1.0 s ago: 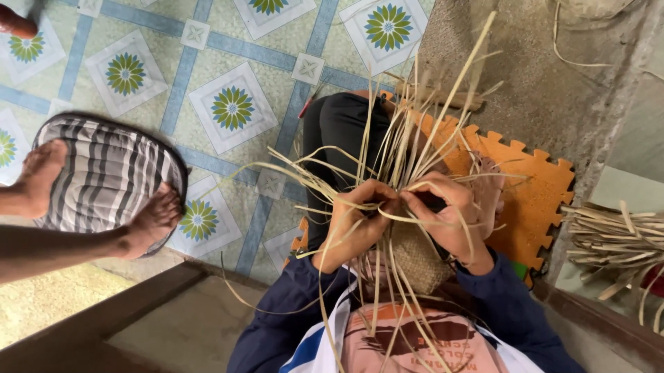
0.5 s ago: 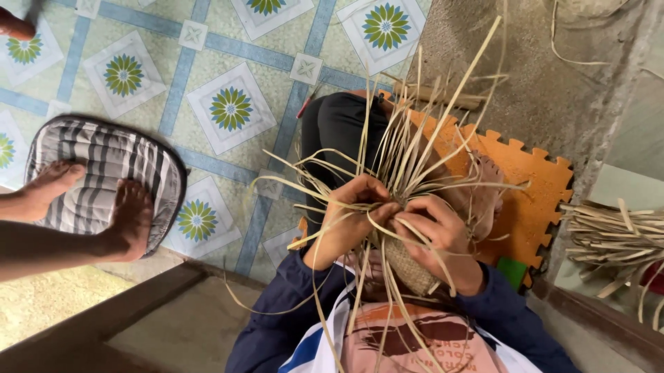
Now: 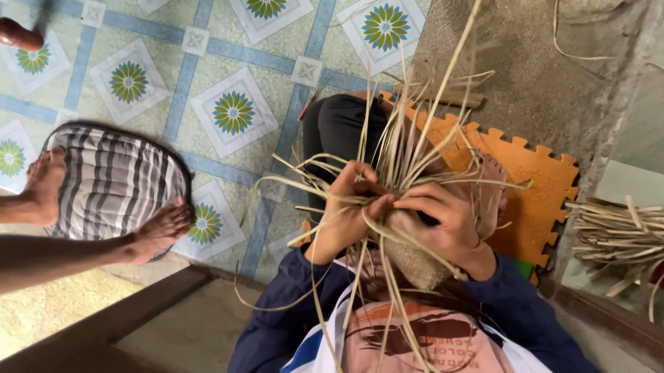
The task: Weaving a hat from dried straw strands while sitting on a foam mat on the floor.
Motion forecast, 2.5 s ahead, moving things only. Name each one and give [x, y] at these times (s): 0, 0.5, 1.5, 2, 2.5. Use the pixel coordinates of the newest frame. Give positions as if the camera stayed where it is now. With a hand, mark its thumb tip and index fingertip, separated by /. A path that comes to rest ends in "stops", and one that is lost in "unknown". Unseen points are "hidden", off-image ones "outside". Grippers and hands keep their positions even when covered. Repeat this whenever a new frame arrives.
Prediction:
partly woven straw hat: [413, 247] [419, 245] [403, 213] [387, 198] [387, 192]
left hand: [397, 197]/[381, 178] [415, 207]/[412, 188] [394, 184]/[384, 184] [384, 161]/[375, 153] [363, 154]/[350, 151]
right hand: [398, 211]/[396, 204] [419, 181]/[425, 187] [391, 213]/[394, 206] [399, 218]/[383, 209] [392, 160]/[397, 125]

